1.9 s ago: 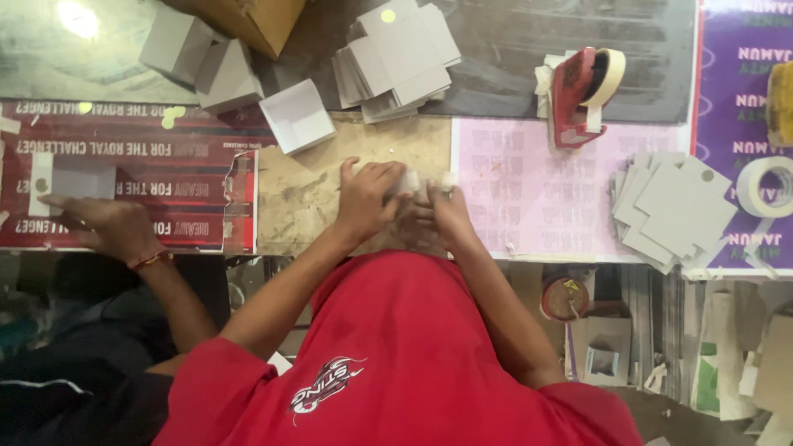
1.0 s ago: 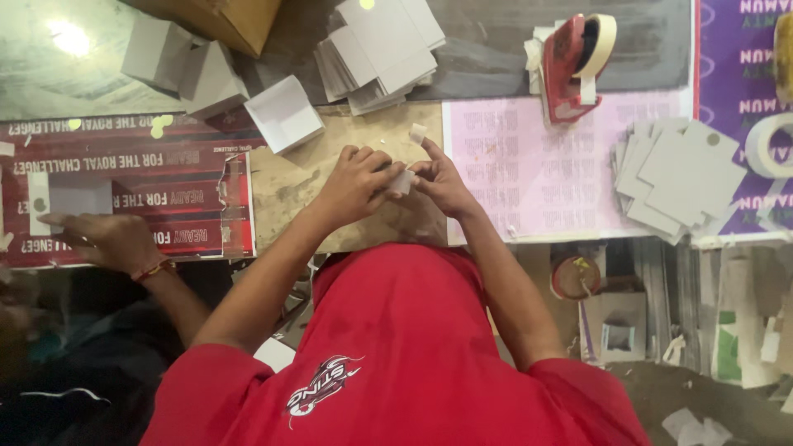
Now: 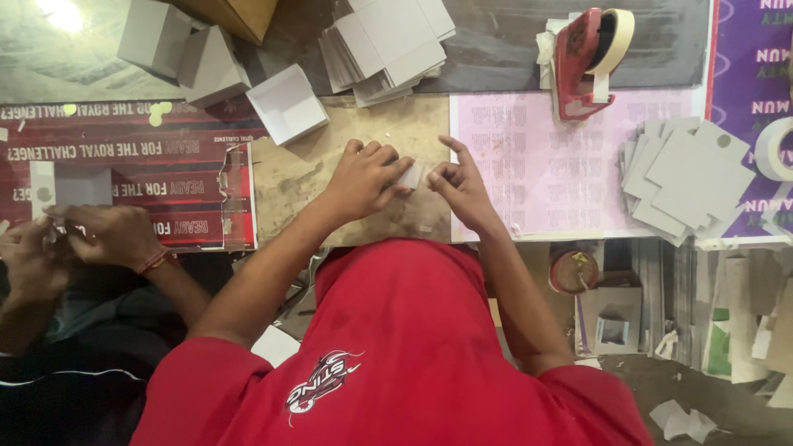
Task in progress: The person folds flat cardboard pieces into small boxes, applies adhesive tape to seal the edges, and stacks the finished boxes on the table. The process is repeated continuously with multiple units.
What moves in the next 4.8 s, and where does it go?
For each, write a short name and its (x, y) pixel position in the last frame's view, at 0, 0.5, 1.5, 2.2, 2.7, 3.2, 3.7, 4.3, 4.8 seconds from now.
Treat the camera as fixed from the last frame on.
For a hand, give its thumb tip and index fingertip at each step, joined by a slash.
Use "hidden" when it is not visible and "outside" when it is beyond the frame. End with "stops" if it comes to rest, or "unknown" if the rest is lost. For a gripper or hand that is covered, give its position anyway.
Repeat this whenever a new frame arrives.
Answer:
small white cardboard box: (406, 177) (407, 177) (406, 173) (406, 173) (408, 172) (412, 170) (412, 171) (400, 147) (417, 166)
left hand: (407, 192)/(410, 163) (403, 191)/(409, 162) (408, 190)/(410, 159) (408, 189)/(409, 159) (409, 187)/(410, 157) (414, 184)/(414, 154) (414, 184)/(414, 156) (411, 150)/(402, 143) (417, 176)/(416, 182)
right hand: (432, 178)/(440, 141) (422, 173)/(432, 146) (592, 100)/(612, 92) (599, 100)/(588, 105) (617, 113)/(633, 104) (614, 81)/(637, 70) (607, 109)/(646, 98) (543, 169)/(613, 149) (431, 175)/(459, 130)

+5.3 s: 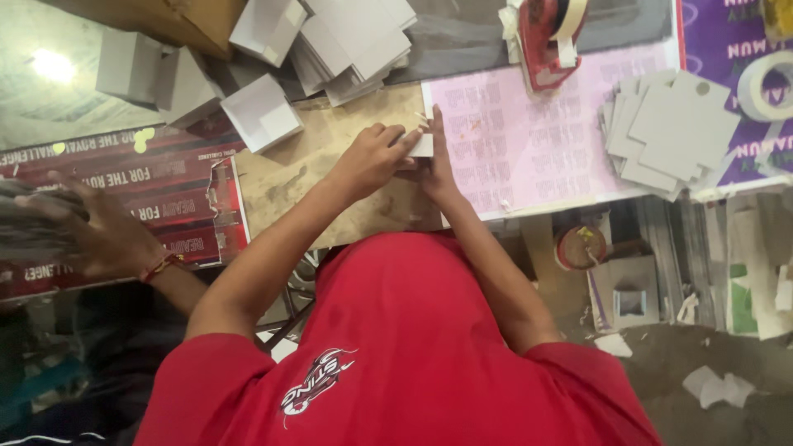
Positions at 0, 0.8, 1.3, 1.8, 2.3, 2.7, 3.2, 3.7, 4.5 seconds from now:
right hand: (415, 160)/(438, 104) (411, 165)/(439, 112) (430, 154)/(448, 113) (430, 162)/(457, 129) (425, 165)/(449, 135) (447, 174)/(467, 138) (440, 153)/(462, 89) (421, 160)/(427, 94) (432, 161)/(450, 135)

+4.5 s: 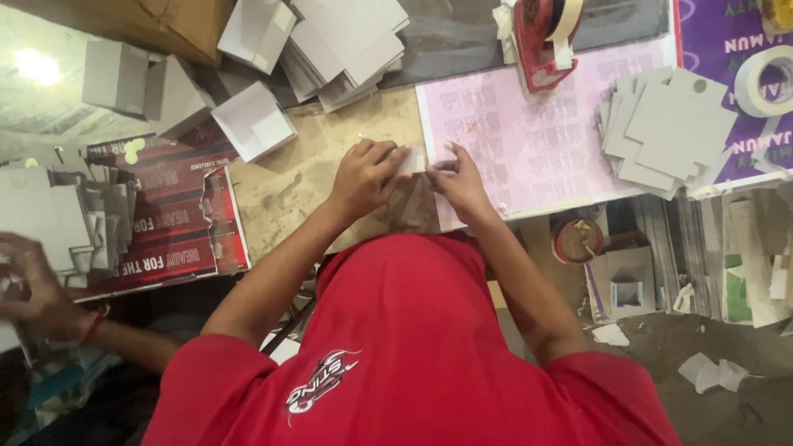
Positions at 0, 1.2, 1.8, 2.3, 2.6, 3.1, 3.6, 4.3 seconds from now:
small white cardboard box: (411, 165) (405, 173) (408, 176) (409, 177) (410, 177) (404, 178) (407, 178) (415, 189)
left hand: (407, 175)/(405, 147) (407, 191)/(409, 158) (411, 190)/(413, 161) (412, 191)/(413, 162) (412, 191)/(412, 161) (412, 191)/(409, 159) (413, 191)/(408, 157) (411, 216)/(414, 164)
right hand: (428, 166)/(446, 138) (415, 177)/(406, 137) (423, 159)/(427, 130) (425, 175)/(440, 129) (420, 172)/(429, 130) (411, 175)/(417, 148) (423, 172)/(411, 164) (427, 205)/(435, 204)

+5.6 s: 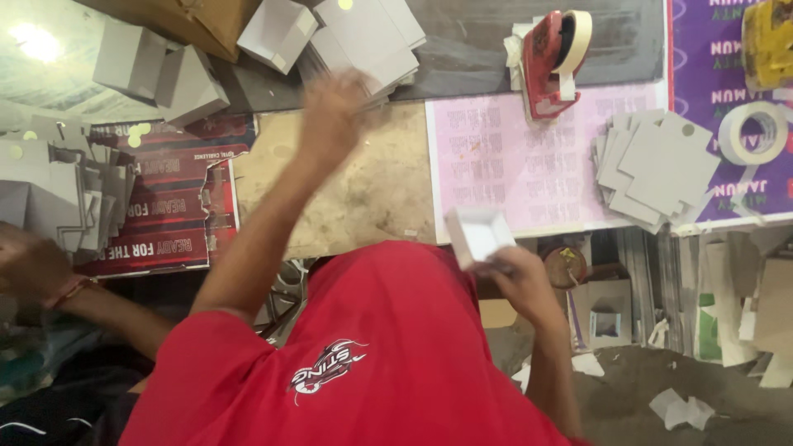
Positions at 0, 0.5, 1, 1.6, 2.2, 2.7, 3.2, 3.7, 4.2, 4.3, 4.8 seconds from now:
small white cardboard box: (480, 237) (577, 255) (592, 240) (533, 279) hidden hidden hidden hidden hidden hidden hidden
small white cardboard box: (276, 33) (280, 26) (327, 65) (442, 145) (519, 222) (529, 273) hidden hidden hidden hidden hidden
small white cardboard box: (130, 58) (130, 58) (130, 58) (130, 58) (130, 58) (126, 50) (121, 42) (316, 125) (393, 124) (415, 137) (454, 236)
left hand: (381, 115)/(374, 93) (299, 59)/(294, 57) (326, 95)/(327, 98) (421, 176)/(424, 162) (449, 248)/(478, 243) (194, 63)/(111, 44) (159, 49)/(103, 30) (261, 130)/(338, 108) (381, 153)/(390, 155) (393, 160)/(386, 157) (342, 136)/(332, 131)
right hand: (485, 271)/(485, 264) (582, 275)/(577, 258) (573, 266)/(577, 258) (537, 290)/(544, 287) (515, 232)/(552, 201) (538, 281)/(537, 285) (489, 283)/(490, 277) (495, 247)/(502, 230) (416, 211)/(455, 141) (430, 178)/(468, 124) (466, 261)/(468, 235)

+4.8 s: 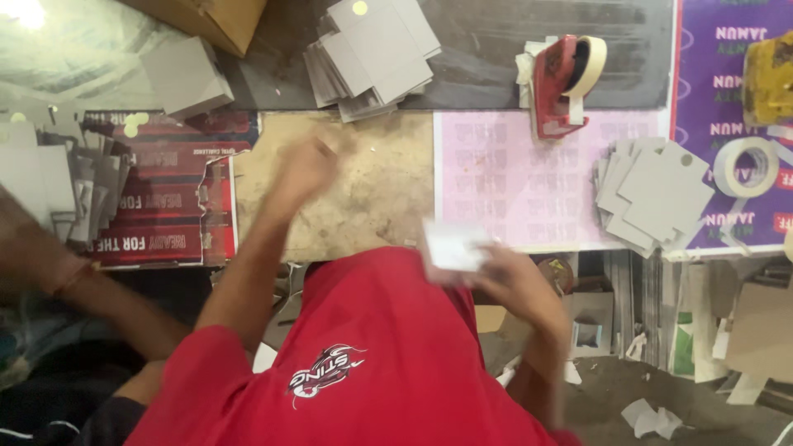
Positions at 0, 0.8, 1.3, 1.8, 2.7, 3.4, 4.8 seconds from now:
small white cardboard box: (188, 78) (354, 162) (530, 318) hidden hidden hidden hidden
flat cardboard box blank with round sticker: (379, 45) (379, 45) (379, 45) (385, 42) (444, 138) (426, 204) (390, 171)
left hand: (351, 144)/(340, 137) (351, 171)/(338, 129) (405, 141)/(386, 87) (368, 99)/(356, 7) (386, 189)/(370, 119) (385, 152)/(401, 147) (396, 211)/(396, 203)
right hand: (467, 278)/(469, 251) (461, 255)/(454, 244) (527, 321)/(530, 307) (496, 287)/(517, 269) (478, 169)/(511, 137) (477, 174)/(445, 169) (563, 127)/(580, 119)

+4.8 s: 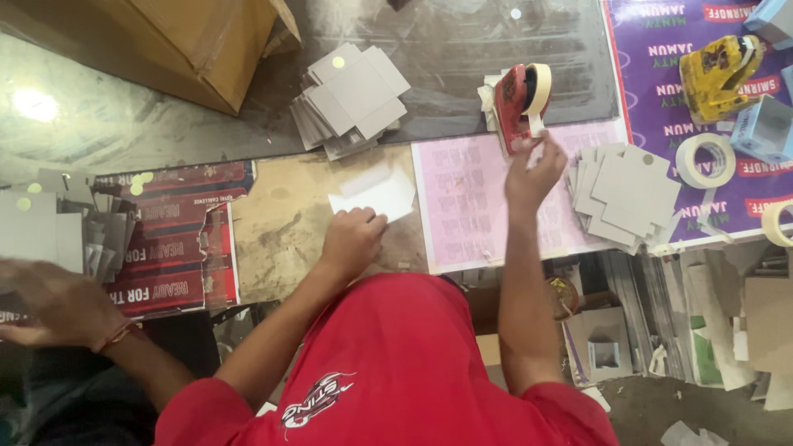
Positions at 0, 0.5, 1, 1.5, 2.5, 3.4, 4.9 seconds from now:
flat cardboard box blank with round sticker: (375, 198) (387, 226) (387, 226) (387, 226) (387, 226) (403, 205) (343, 192)
left hand: (384, 233)/(384, 225) (479, 149)/(513, 104) (525, 102)/(571, 82) (518, 109)/(568, 83) (521, 104)/(590, 66) (389, 212)/(380, 216) (384, 203)/(390, 191)
right hand: (526, 140)/(540, 133) (538, 114)/(526, 123) (526, 150)/(525, 158) (530, 131)/(562, 112) (507, 190)/(553, 178) (429, 199)/(423, 175) (397, 211)/(439, 154)

